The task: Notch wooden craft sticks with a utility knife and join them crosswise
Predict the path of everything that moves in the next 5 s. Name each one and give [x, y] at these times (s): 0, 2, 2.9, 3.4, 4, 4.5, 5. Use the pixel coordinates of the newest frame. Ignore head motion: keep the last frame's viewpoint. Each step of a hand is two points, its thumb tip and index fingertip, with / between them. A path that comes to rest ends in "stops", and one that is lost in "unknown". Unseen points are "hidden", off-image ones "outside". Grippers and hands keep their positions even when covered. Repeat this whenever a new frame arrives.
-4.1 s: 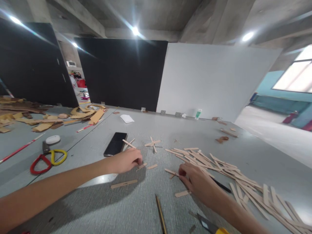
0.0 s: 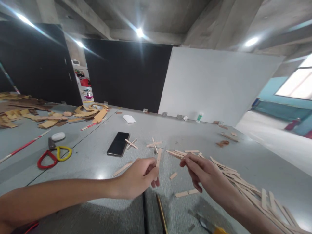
notched wooden craft stick: [188, 193] hidden [173, 199] [172, 198] [154, 214] [155, 204] [180, 190]
notched wooden craft stick: [159, 159] [168, 215] [166, 203] [170, 200] [148, 216] [154, 208] [172, 198]
thin wooden craft stick: hidden hidden hidden hidden [184, 194] [176, 178] [200, 175]
left hand: [160, 169]/[158, 179] [189, 220]/[174, 208] [180, 192]/[166, 197] [172, 202]/[168, 201] [144, 209]/[153, 211] [145, 201]/[147, 206] [176, 192]/[164, 197]

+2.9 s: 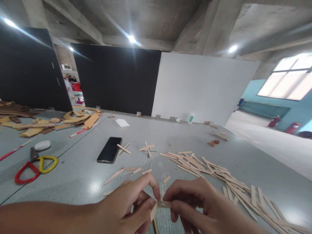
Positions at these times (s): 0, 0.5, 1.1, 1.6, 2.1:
notched wooden craft stick: [166, 204] [165, 203] [148, 220] [148, 210] [173, 194]
notched wooden craft stick: [154, 211] [160, 206] [138, 226] [145, 217] [160, 205]
thin wooden craft stick: hidden hidden [177, 197] [166, 181] [188, 177]
left hand: [167, 196]/[156, 203] [161, 208]/[158, 207] [134, 218]/[144, 220] [135, 209]/[136, 215] [162, 197]/[153, 203]
right hand: [166, 201]/[163, 209] [167, 196]/[164, 208] [192, 200]/[186, 201] [172, 194]/[176, 201] [198, 174]/[189, 180]

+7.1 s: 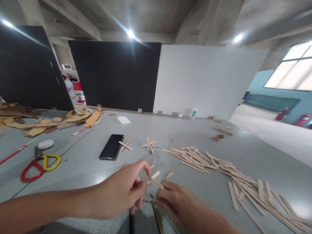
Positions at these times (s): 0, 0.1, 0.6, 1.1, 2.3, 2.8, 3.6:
notched wooden craft stick: [157, 183] [155, 188] [155, 188] [156, 188] [169, 216] [166, 199] [163, 191]
notched wooden craft stick: [154, 177] [152, 181] [142, 183] hidden [164, 199] [165, 184] [166, 182]
thin wooden craft stick: [151, 200] [149, 203] [163, 169] [157, 171] [164, 167] [165, 159] hidden
left hand: [150, 183]/[152, 180] [146, 187]/[150, 184] [144, 188]/[148, 186] [142, 191]/[154, 192] [157, 213]/[155, 219] [159, 193]/[153, 205] [151, 187]/[150, 199]
right hand: [159, 200]/[159, 212] [160, 196]/[160, 208] [177, 174]/[178, 181] [166, 175]/[171, 186] [172, 173]/[174, 187] [172, 167]/[175, 176] [176, 164]/[171, 173]

